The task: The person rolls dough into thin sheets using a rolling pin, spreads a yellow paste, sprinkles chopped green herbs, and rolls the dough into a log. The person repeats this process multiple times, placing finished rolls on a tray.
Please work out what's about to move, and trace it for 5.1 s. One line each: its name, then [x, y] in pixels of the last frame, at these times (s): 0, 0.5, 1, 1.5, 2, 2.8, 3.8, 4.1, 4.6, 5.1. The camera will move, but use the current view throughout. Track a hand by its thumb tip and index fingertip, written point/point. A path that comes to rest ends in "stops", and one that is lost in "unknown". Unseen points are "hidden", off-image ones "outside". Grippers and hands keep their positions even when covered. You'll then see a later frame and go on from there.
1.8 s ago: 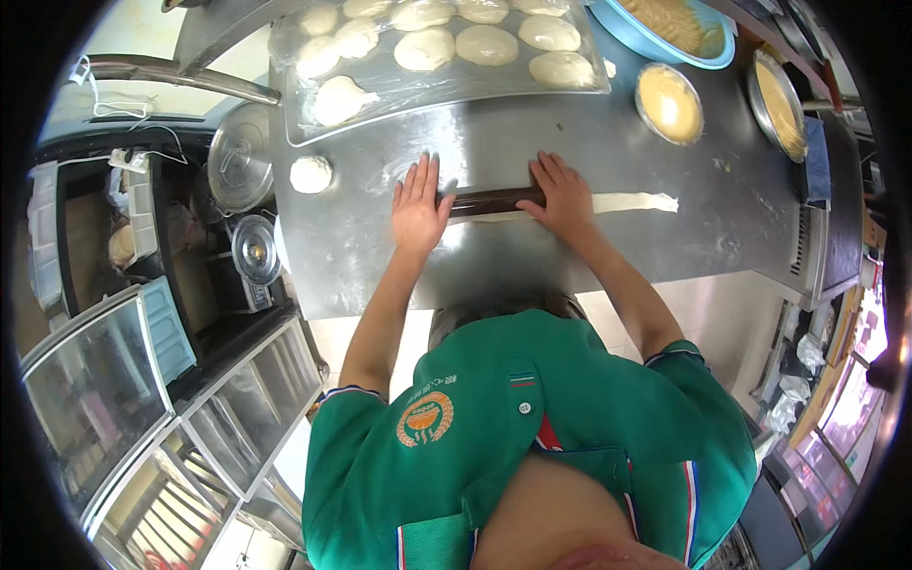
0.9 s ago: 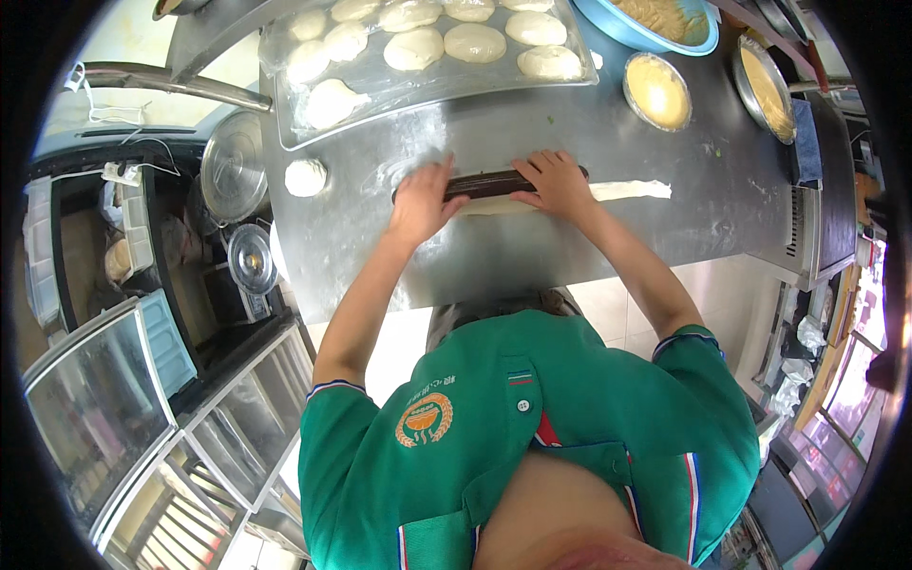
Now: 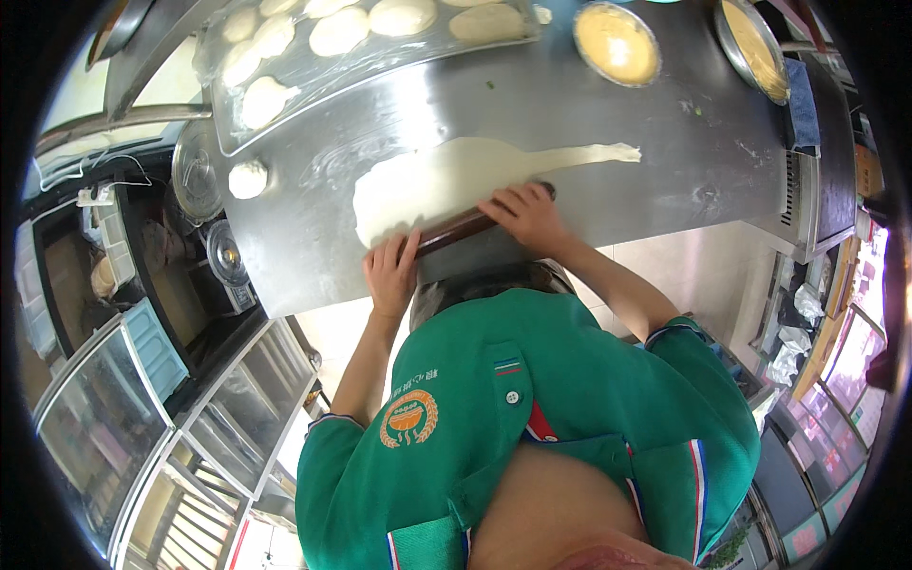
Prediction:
dark wooden rolling pin: [463, 225] [570, 151] [563, 110] [568, 159] [588, 207] [502, 202] [437, 252] [454, 164] [539, 218] [589, 210]
left hand: [411, 257]/[419, 231] [526, 151]/[511, 116] [538, 91]/[523, 60] [532, 141]/[503, 99] [533, 228]/[550, 202] [453, 198]/[426, 163] [402, 273]/[376, 244] [405, 151]/[372, 115] [494, 243]/[495, 207] [555, 222]/[548, 180]
right hand: [511, 219]/[487, 201] [586, 153]/[596, 111] [591, 113]/[587, 80] [593, 140]/[610, 101] [623, 216]/[626, 185] [526, 211]/[515, 183] [437, 260]/[421, 244] [454, 185]/[438, 153] [553, 226]/[544, 197] [604, 206]/[621, 161]

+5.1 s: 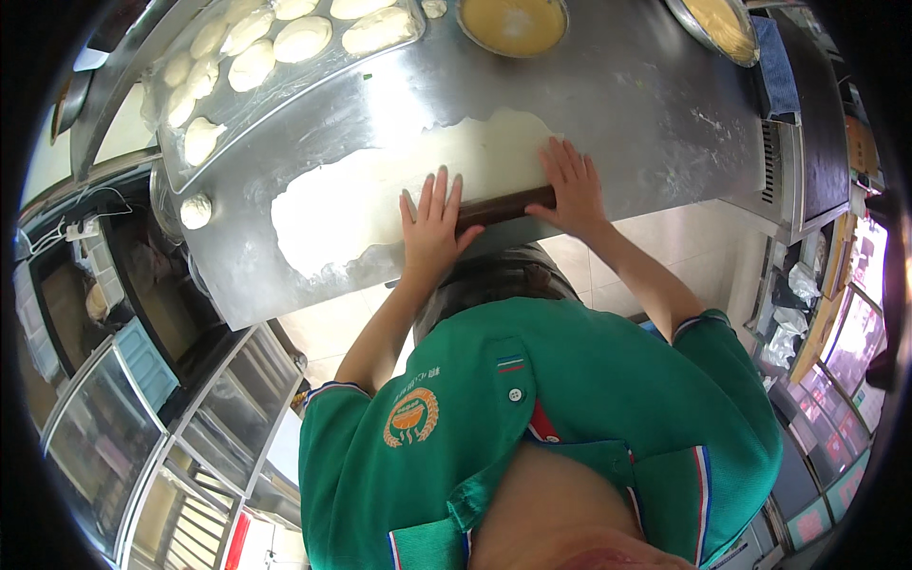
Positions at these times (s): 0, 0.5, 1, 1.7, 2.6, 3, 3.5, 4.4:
dark wooden rolling pin: [504, 207] [465, 154] [470, 147] [455, 72] [455, 72] [455, 72] [455, 72] [345, 198]
long sheet of dough: [420, 177] [420, 177] [420, 177] [426, 182] [465, 159] [535, 134] [521, 135] [504, 156]
left hand: [473, 222]/[456, 180] [424, 153]/[405, 116] [440, 159]/[442, 121] [462, 195]/[450, 147] [432, 178]/[409, 159] [658, 154]/[659, 117] [537, 147]/[530, 114] [316, 234]/[274, 224]
right hand: [529, 199]/[542, 148] [490, 163]/[480, 121] [504, 159]/[504, 125] [561, 166]/[571, 162] [737, 137]/[677, 98] [759, 131]/[755, 131] [749, 158]/[750, 166] [368, 203]/[341, 188]

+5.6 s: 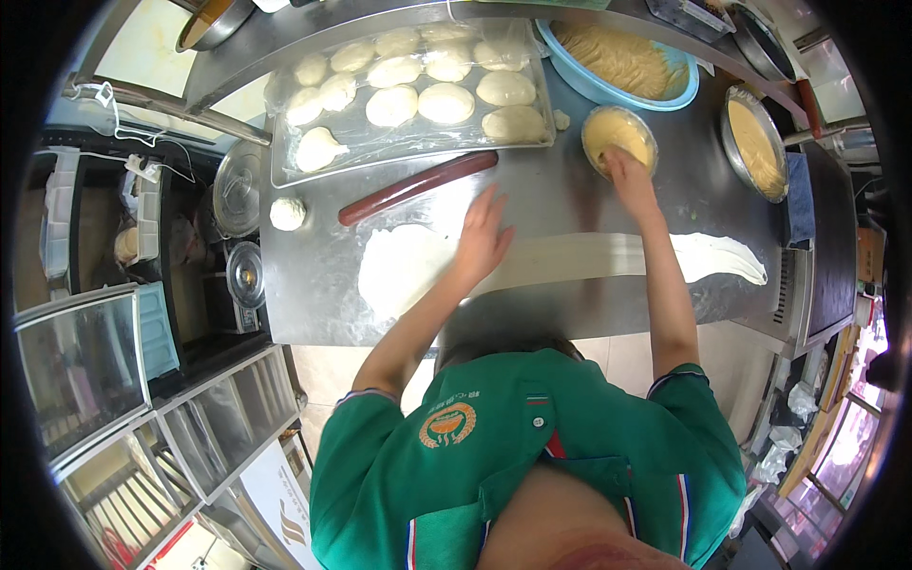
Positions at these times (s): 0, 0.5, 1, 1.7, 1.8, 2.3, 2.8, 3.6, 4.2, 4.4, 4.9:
small metal bowl of yellow paste: [620, 144] [607, 147] [609, 147] [615, 149] [611, 152] [611, 149] [600, 152] [607, 155] [601, 156] [600, 155] [596, 148]
left hand: [514, 229]/[505, 194] [576, 157]/[577, 164] [571, 154]/[569, 164] [586, 168]/[585, 178] [588, 176]/[586, 185] [581, 159]/[577, 170] [564, 167]/[562, 176] [573, 164]/[566, 175] [568, 161]/[561, 173] [573, 176]/[569, 185] [565, 166]/[564, 172]
right hand: [607, 154]/[607, 150] [611, 129]/[604, 136] [620, 129]/[617, 138] [616, 128]/[615, 132] [601, 132]/[599, 138] [617, 128]/[619, 137] [610, 141]/[608, 149] [609, 136]/[610, 146] [608, 138]/[609, 147] [594, 130]/[591, 140] [592, 181]/[593, 181]

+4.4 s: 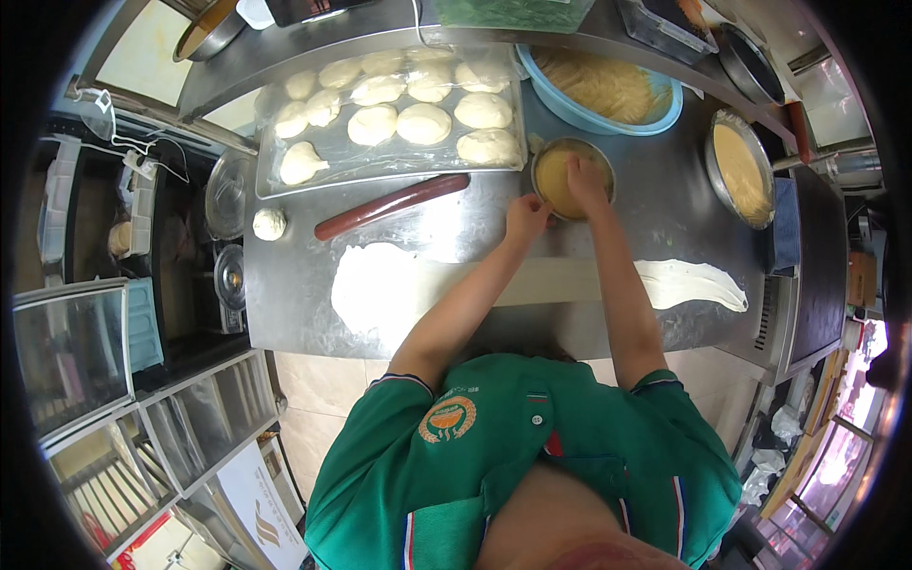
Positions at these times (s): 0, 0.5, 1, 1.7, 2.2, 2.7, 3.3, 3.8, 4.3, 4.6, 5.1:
left hand: [547, 198]/[543, 207] [538, 189]/[538, 194] [376, 307]/[343, 282] [368, 287]/[338, 263] [473, 320]/[476, 283] [440, 312]/[440, 303] [418, 368]/[412, 368] [350, 354]/[323, 339] [396, 288]/[372, 258] [404, 285]/[373, 260] [397, 275]/[367, 248]
right hand: [569, 153]/[567, 162] [563, 204]/[565, 204] [398, 296]/[387, 264] [421, 334]/[401, 301] [650, 286]/[674, 263] [736, 279]/[724, 281] [570, 232]/[574, 210] [539, 299]/[544, 266] [427, 332]/[432, 286] [521, 265]/[529, 238] [566, 279]/[588, 256]

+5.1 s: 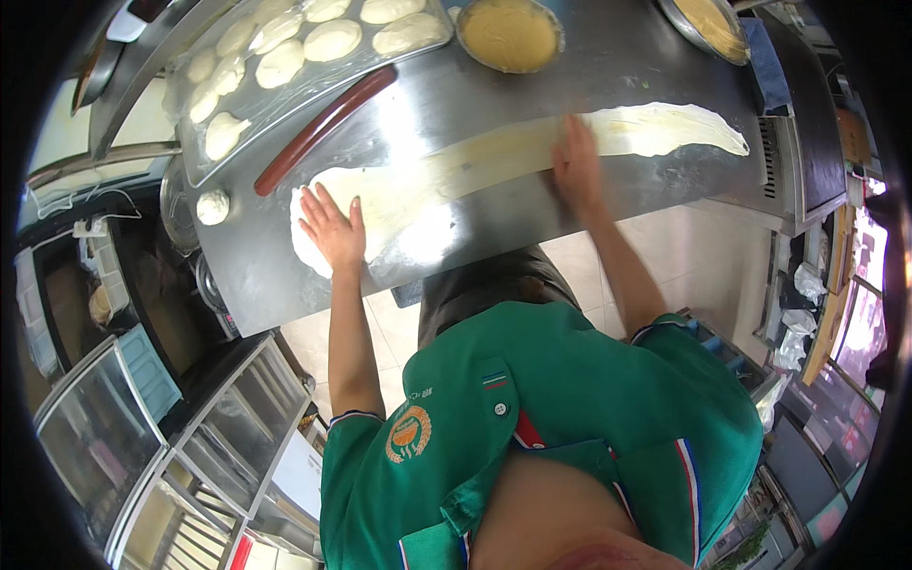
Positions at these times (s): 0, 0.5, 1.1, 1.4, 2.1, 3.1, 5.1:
left hand: [356, 199]/[316, 183] [330, 209]/[294, 206] unknown
right hand: [540, 144]/[557, 113] [652, 139]/[675, 110] [727, 130]/[730, 136] [617, 122]/[622, 99] [672, 137]/[695, 121] [692, 128]/[717, 116] [660, 133]/[684, 115]

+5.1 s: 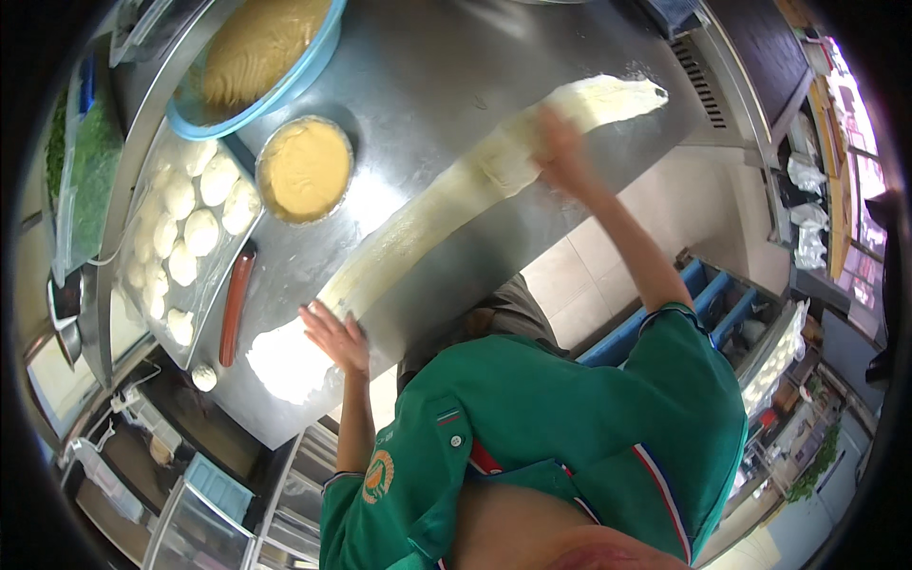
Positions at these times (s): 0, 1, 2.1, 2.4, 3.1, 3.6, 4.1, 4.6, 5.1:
handful of chopped green herbs: hidden hidden hidden [89, 205] [373, 262] [412, 237] stops
left hand: [349, 314]/[312, 303] [340, 343]/[309, 315] [314, 343]/[280, 319] [285, 348]/[256, 337] [323, 345]/[274, 318] [417, 252]/[396, 197] [389, 306]/[354, 264] [341, 338]/[305, 311] [334, 343]/[297, 314]

